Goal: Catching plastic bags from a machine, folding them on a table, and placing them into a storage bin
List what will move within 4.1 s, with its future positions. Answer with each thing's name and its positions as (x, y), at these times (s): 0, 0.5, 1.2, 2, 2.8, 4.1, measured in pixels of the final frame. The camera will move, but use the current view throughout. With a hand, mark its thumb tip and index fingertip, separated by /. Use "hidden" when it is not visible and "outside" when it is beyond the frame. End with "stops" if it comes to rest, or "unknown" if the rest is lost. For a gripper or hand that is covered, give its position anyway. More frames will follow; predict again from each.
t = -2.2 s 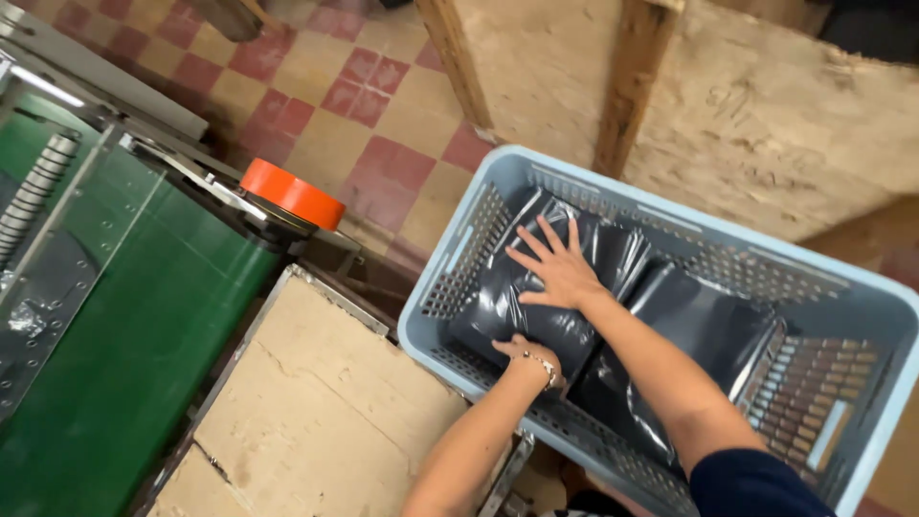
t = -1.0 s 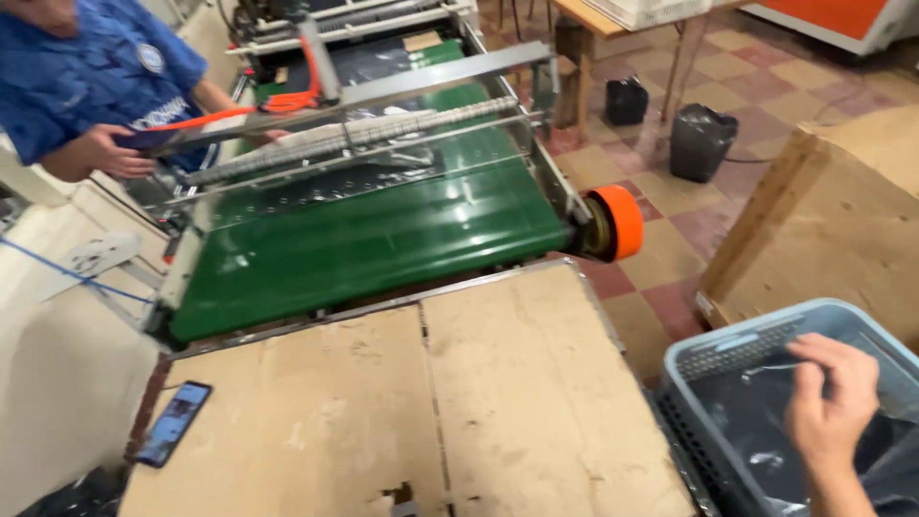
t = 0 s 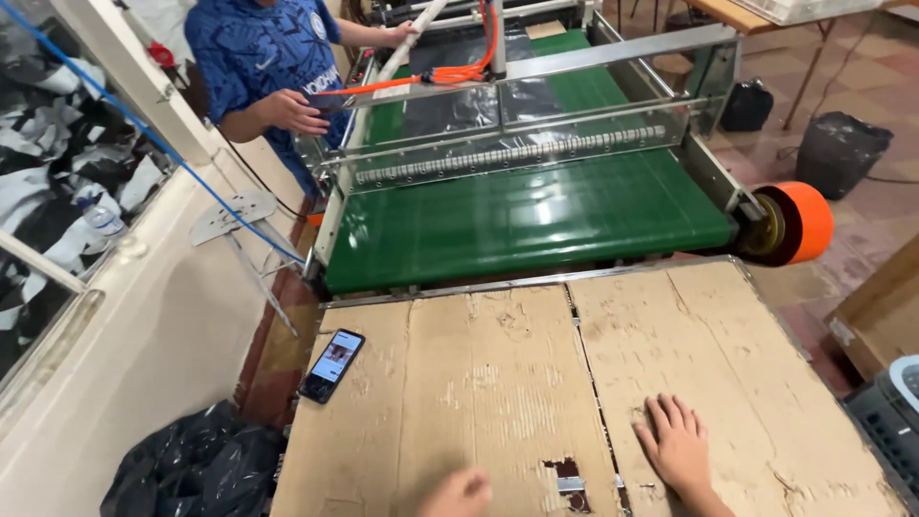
stack of black plastic bags: (481, 93) (481, 93) (499, 234) (520, 432) (525, 343) (538, 387)
left hand: (489, 491)/(490, 487) (477, 307)/(490, 316) (468, 305)/(474, 307) unknown
right hand: (636, 426)/(649, 397) (637, 425)/(650, 397) (645, 423)/(651, 398) outside (710, 429)/(728, 442) (560, 451)/(561, 412)

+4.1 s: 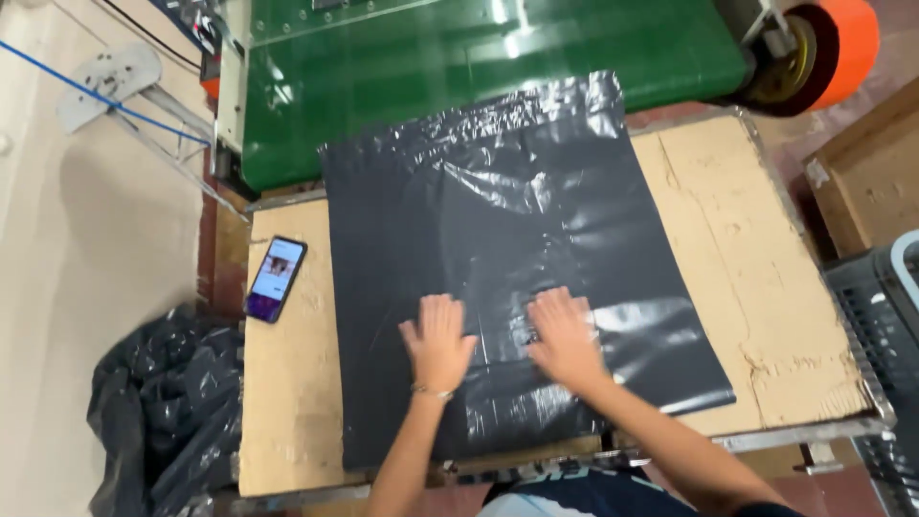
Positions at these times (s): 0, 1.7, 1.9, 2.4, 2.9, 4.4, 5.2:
stack of black plastic bags: (510, 273) (512, 271) (513, 281) (517, 280) (521, 285) (528, 324) (541, 300)
left hand: (469, 342)/(452, 306) (306, 241)/(335, 242) (342, 255)/(336, 248) (398, 246)/(388, 223) (347, 248)/(341, 242) (459, 369)/(426, 339) (450, 310)/(417, 280)
right hand: (533, 345)/(534, 307) (651, 207)/(647, 204) (662, 202)/(648, 210) (583, 208)/(585, 176) (660, 184)/(663, 182) (574, 357)/(601, 306) (587, 293)/(608, 250)

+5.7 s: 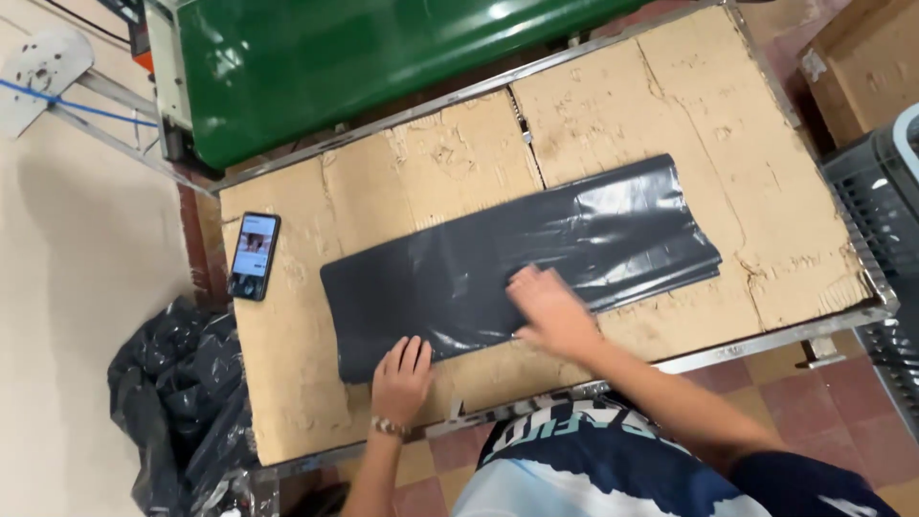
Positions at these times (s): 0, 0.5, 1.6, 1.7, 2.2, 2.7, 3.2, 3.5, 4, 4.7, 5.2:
stack of black plastic bags: (517, 269) (551, 305) (587, 255) (581, 256) (693, 254) outside outside outside outside hidden hidden
left hand: (433, 367)/(425, 343) (513, 299)/(516, 303) (537, 235)/(517, 223) (551, 222)/(530, 207) (762, 252)/(753, 233) outside outside outside (775, 317)/(766, 301) (489, 396)/(480, 373) (423, 296)/(418, 289)
right hand: (518, 330)/(514, 279) (525, 383)/(512, 363) (618, 333)/(615, 342) (622, 326)/(625, 332) (798, 295)/(788, 270) outside outside outside outside (586, 252)/(602, 222) (586, 256)/(600, 225)

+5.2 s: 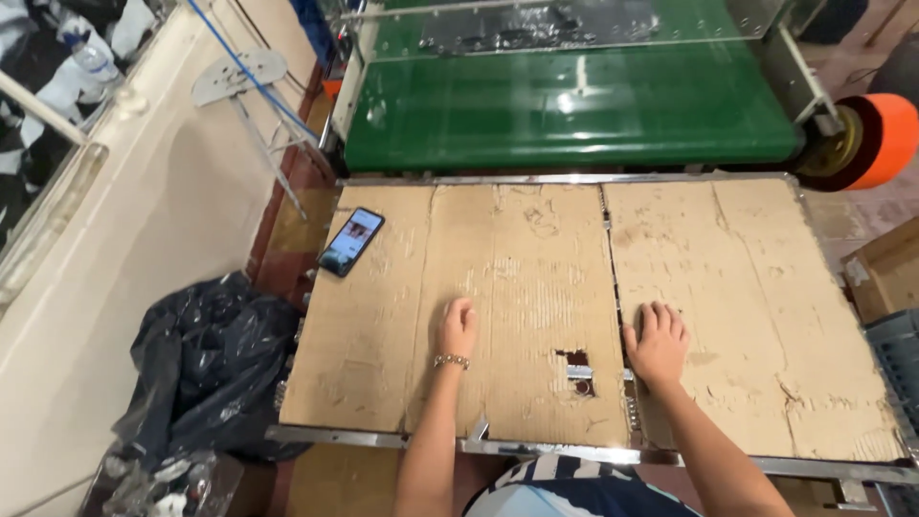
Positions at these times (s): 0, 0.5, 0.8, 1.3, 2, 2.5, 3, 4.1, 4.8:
stack of black plastic bags: (538, 22) (538, 22) (538, 22) (538, 22) (538, 22) (538, 22) (538, 22) (538, 22) (550, 171)
left hand: (471, 310)/(468, 303) (474, 319)/(473, 316) (473, 318)/(475, 316) (474, 319)/(476, 317) (475, 321)/(476, 319) (477, 322)/(476, 321) (476, 322)/(477, 320) (513, 195)/(516, 204) (499, 254)/(496, 245)
right hand: (624, 325)/(644, 303) (629, 326)/(647, 306) (630, 324)/(648, 304) (630, 324)/(648, 304) (630, 325)/(648, 306) (629, 327)/(650, 307) (629, 328)/(649, 308) (626, 337)/(648, 313) (687, 317)/(697, 303)

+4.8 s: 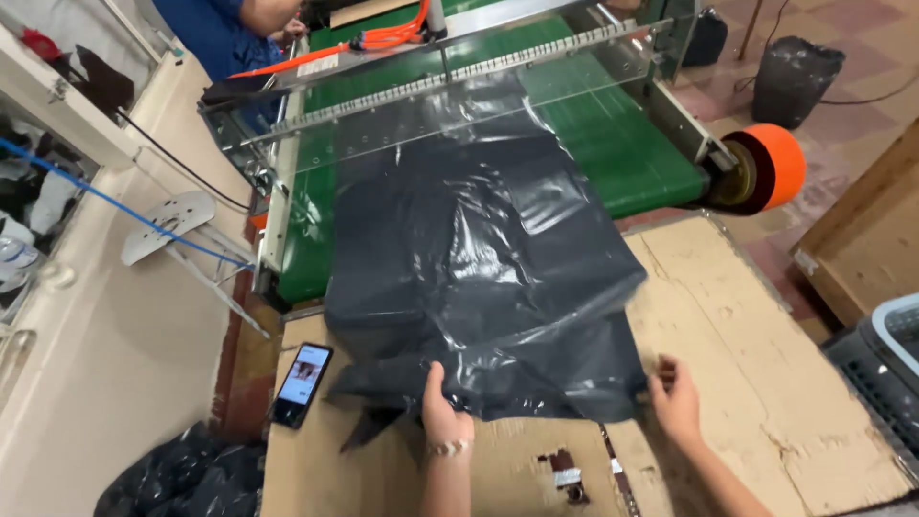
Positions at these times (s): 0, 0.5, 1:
stack of black plastic bags: (481, 258) (499, 410) (473, 329)
right hand: (651, 377)/(657, 359) (752, 434)/(770, 373) (736, 301)/(734, 297)

